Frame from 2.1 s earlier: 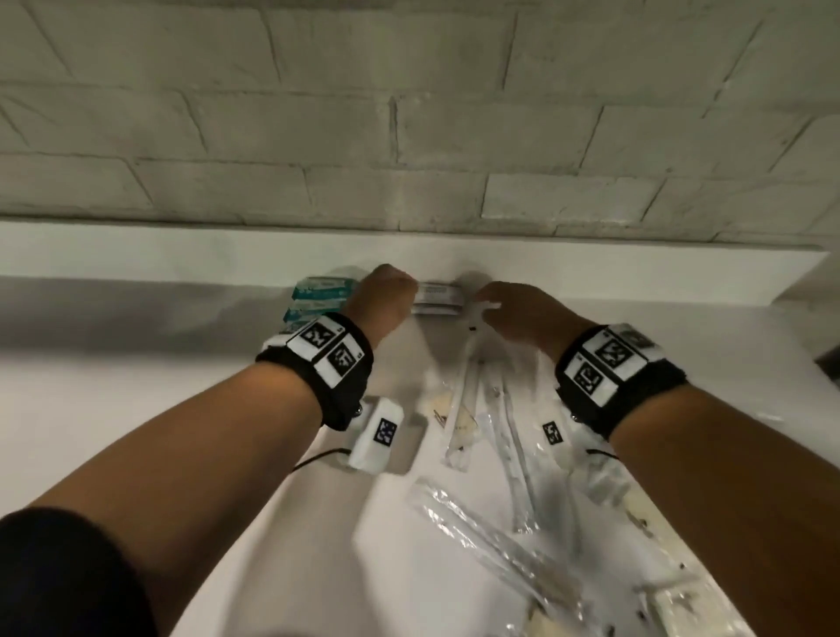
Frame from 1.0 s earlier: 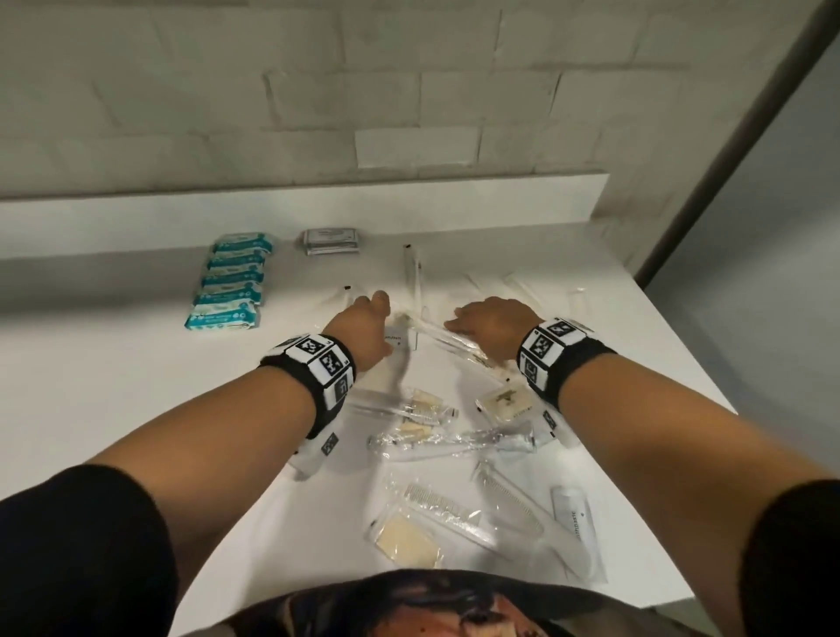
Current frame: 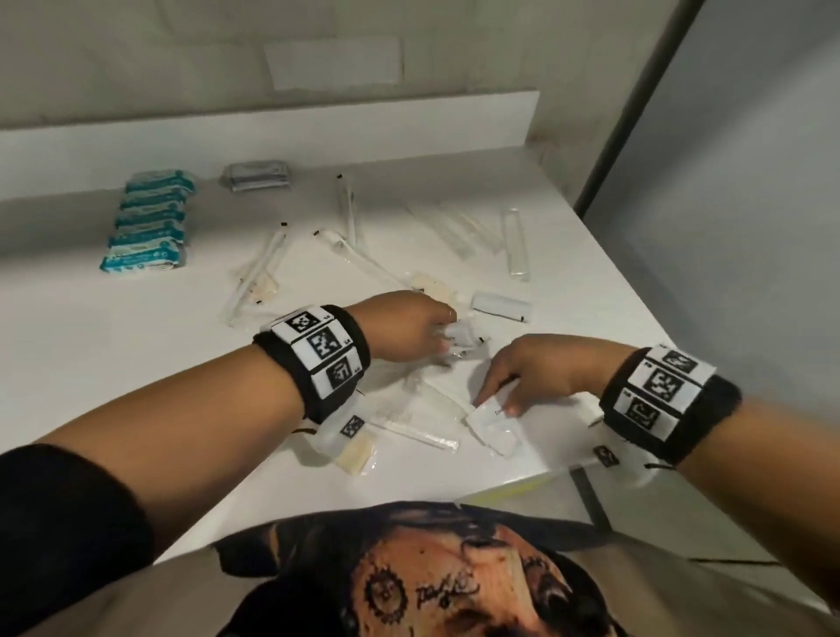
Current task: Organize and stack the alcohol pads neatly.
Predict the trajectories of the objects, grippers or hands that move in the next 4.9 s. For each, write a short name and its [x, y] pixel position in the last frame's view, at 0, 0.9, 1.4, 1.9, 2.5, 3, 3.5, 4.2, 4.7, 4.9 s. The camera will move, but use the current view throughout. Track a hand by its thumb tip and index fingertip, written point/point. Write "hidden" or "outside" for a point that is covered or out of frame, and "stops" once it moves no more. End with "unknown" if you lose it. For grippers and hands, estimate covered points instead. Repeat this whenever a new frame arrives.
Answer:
stack of white alcohol pad packets: [462, 340] [506, 318] [494, 300] [398, 226] [282, 239] [247, 219] [306, 167] [301, 155] [281, 254] [311, 201]
left hand: [448, 341]/[433, 337] [467, 351]/[443, 324] [471, 295]/[457, 300] [404, 238]/[414, 224] [300, 249]/[302, 229] [243, 229]/[264, 220] [253, 224]/[254, 210] [256, 243]/[257, 234] [199, 201]/[244, 230] [235, 258]/[237, 240]
right hand: [509, 415]/[480, 404] [534, 334]/[532, 314] [517, 327]/[515, 295] [419, 245]/[422, 235] [305, 252]/[302, 253] [264, 229]/[258, 217] [311, 178]/[293, 164] [298, 174]/[287, 162] [277, 283]/[269, 256] [304, 229]/[296, 204]

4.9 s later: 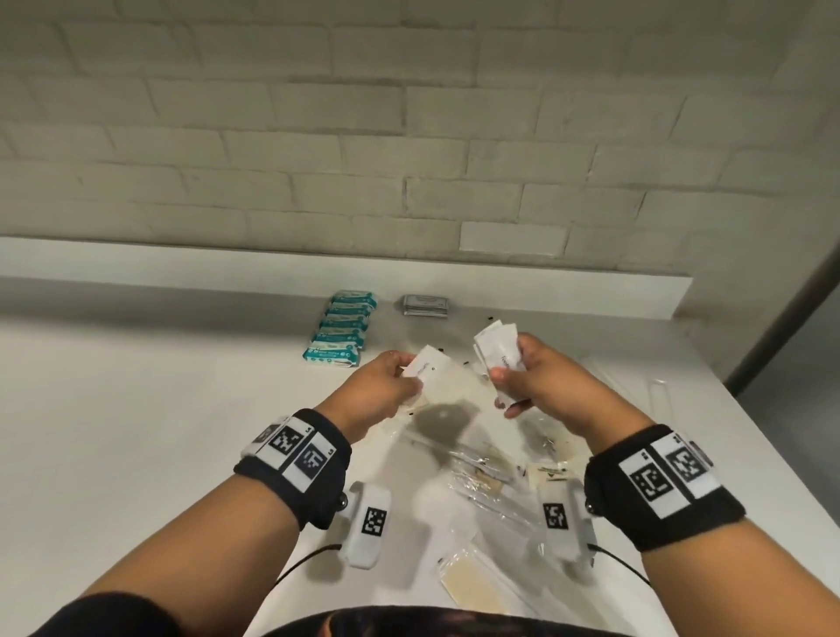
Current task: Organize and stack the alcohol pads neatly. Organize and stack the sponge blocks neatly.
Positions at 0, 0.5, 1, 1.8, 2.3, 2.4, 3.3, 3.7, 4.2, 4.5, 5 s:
stack of white alcohol pad packets: [499, 352] [457, 360] [429, 357] [431, 330] [426, 366] [432, 355] [427, 328] [428, 330] [432, 323] [424, 330] [424, 330]
bunch of wrapped beige sponge blocks: [413, 398] [413, 398] [413, 398] [413, 398] [413, 398] [413, 398] [413, 398] [413, 398] [413, 398] [413, 398] [437, 393]
left hand: [423, 381]/[424, 366] [431, 321]/[442, 330] [453, 361]/[459, 360] [428, 295]/[442, 304] [434, 346]/[427, 330] [434, 353]/[428, 315] [422, 335]/[418, 327] [421, 335]/[418, 329] [433, 336]/[424, 312] [409, 366]/[410, 372] [404, 436]/[402, 413]
right hand: [488, 373]/[485, 351] [445, 379]/[475, 304] [431, 432]/[430, 298] [425, 348]/[420, 352] [435, 375]/[433, 372] [439, 361]/[439, 360] [431, 338]/[437, 337] [429, 339]/[436, 338] [435, 342]/[430, 316] [497, 369]/[485, 362] [546, 450]/[531, 451]

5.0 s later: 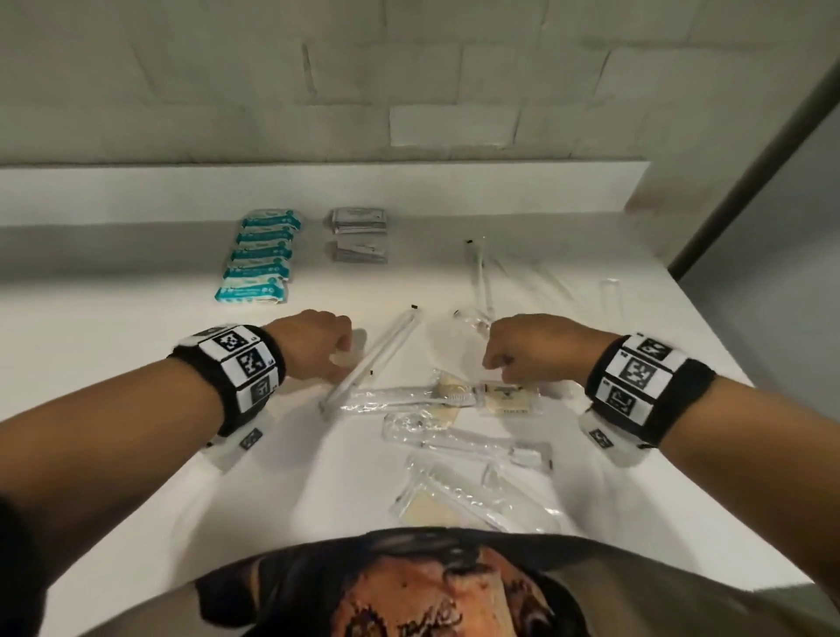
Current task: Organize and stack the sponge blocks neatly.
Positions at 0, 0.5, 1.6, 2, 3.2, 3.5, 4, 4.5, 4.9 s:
bunch of wrapped beige sponge blocks: [381, 329] [408, 314] [458, 356] [399, 320] [369, 356] [354, 321] [329, 325] [337, 309] [294, 336]
wrapped beige sponge block: [428, 508] [428, 508] [428, 508] [417, 502] [392, 400] [382, 344] [367, 317] [367, 344] [382, 403]
left hand: [348, 376]/[344, 350] [404, 337]/[409, 312] [466, 394]/[442, 365] [425, 344]/[424, 335] [340, 319]/[375, 334] [369, 361]/[381, 307] [327, 291]/[355, 319] [365, 346]/[368, 314] [291, 335]/[308, 320]
right hand: [503, 371]/[487, 373] [581, 374]/[548, 351] [524, 405]/[521, 379] [435, 559]/[425, 471] [361, 369]/[365, 345] [360, 337]/[380, 312] [385, 320]/[391, 318] [374, 327]/[378, 324] [383, 360]/[390, 369]

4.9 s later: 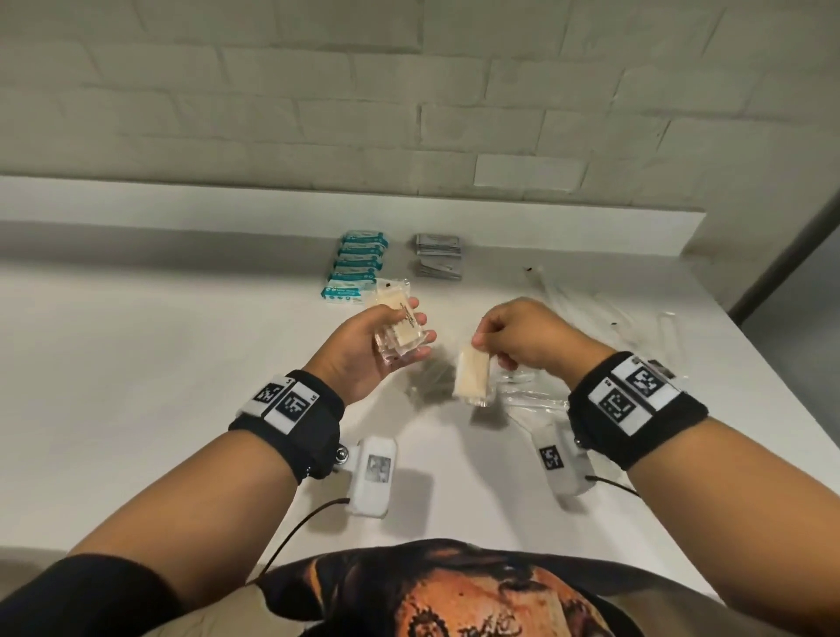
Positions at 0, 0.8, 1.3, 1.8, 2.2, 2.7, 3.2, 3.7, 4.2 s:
bunch of wrapped beige sponge blocks: [396, 322] [351, 337] [356, 330] [353, 334] [344, 346] [336, 347] [338, 348] [331, 352] [337, 337]
wrapped beige sponge block: [472, 374] [408, 454] [408, 454] [408, 454] [408, 454] hidden hidden hidden hidden
left hand: [407, 312]/[419, 304] [366, 324]/[380, 330] [384, 354]/[377, 328] [380, 356]/[374, 328] [354, 344]/[368, 331] [363, 349]/[371, 343] [362, 351]/[368, 344] [342, 354]/[347, 346] [346, 337]/[353, 338]
right hand: [473, 343]/[479, 351] [400, 341]/[409, 343] [416, 324]/[417, 314] [404, 347]/[407, 344] [417, 369]/[419, 370] [371, 351]/[381, 353] [386, 333]/[391, 335] [392, 395]/[398, 388] [365, 346]/[364, 353]

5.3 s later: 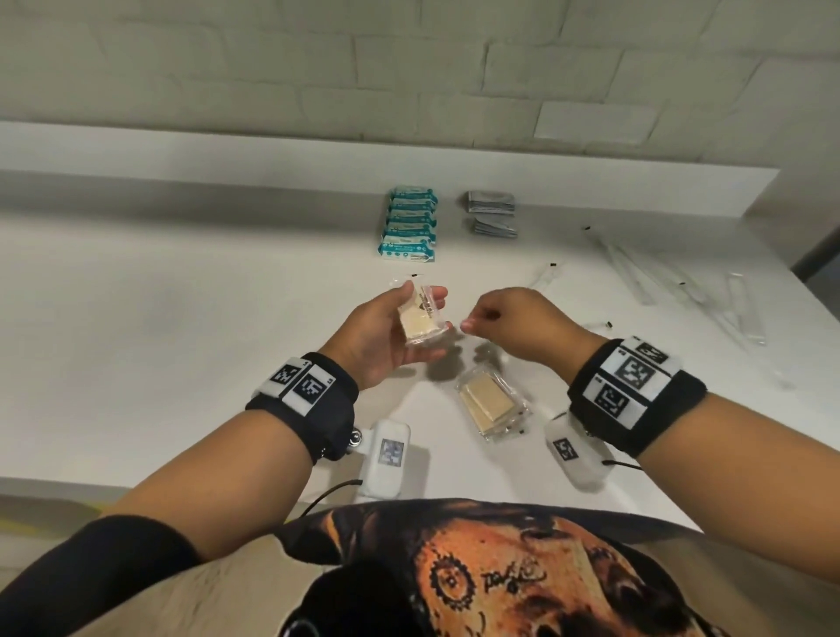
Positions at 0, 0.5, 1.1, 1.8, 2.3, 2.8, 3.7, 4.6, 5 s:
bunch of wrapped beige sponge blocks: [419, 315] [449, 322] [479, 338] [493, 397] [520, 394] [532, 400] [515, 279] [494, 260] [490, 259]
left hand: [413, 284]/[446, 296] [439, 294]/[450, 303] [467, 316]/[456, 311] [487, 407]/[484, 413] [526, 411]/[486, 349] [550, 417]/[525, 359] [507, 290]/[516, 284] [487, 254]/[473, 256] [531, 315]/[521, 304]
right hand: [460, 324]/[468, 327] [467, 299]/[457, 300] [488, 308]/[488, 313] [497, 397]/[521, 403] [524, 412]/[540, 384] [550, 424]/[546, 401] [527, 273]/[528, 280] [525, 237]/[525, 243] [590, 298]/[579, 296]

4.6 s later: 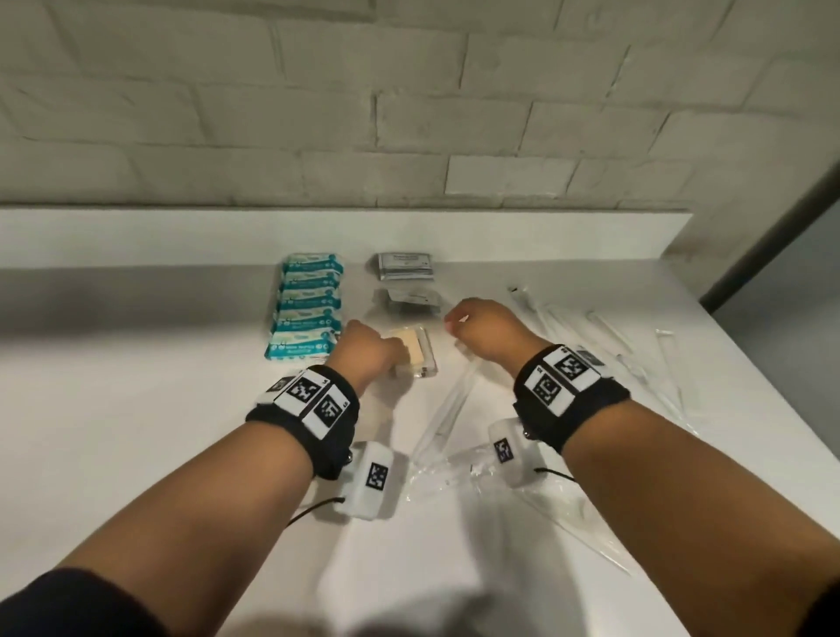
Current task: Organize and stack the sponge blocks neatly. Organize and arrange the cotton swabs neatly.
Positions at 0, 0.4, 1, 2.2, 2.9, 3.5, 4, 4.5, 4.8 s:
cotton swabs in long clear wrappers: [446, 410] [446, 410] [516, 468] [584, 334] [561, 392] [532, 340] [539, 336] [528, 303] [510, 280]
cotton swabs in long clear wrappers: [534, 315] [534, 315] [534, 315] [575, 335] [542, 328] [564, 299] stops
cotton swab in long clear wrapper: [457, 470] [457, 470] [529, 445] [587, 334] [561, 389] [539, 343] [545, 336] [536, 297] [513, 274]
left hand: [403, 353]/[387, 351] [462, 437]/[449, 416] [515, 462]/[493, 457] [581, 372]/[560, 371] [582, 410]/[573, 413] [522, 344]/[490, 315] [531, 346]/[508, 328] [546, 367]/[524, 320] [522, 329]/[512, 294]
right hand: [446, 327]/[447, 329] [528, 412]/[515, 405] [628, 472]/[618, 468] [611, 359]/[615, 328] [594, 374]/[582, 363] [599, 309]/[598, 295] [551, 349]/[540, 309] [529, 345]/[518, 316] [528, 313]/[512, 294]

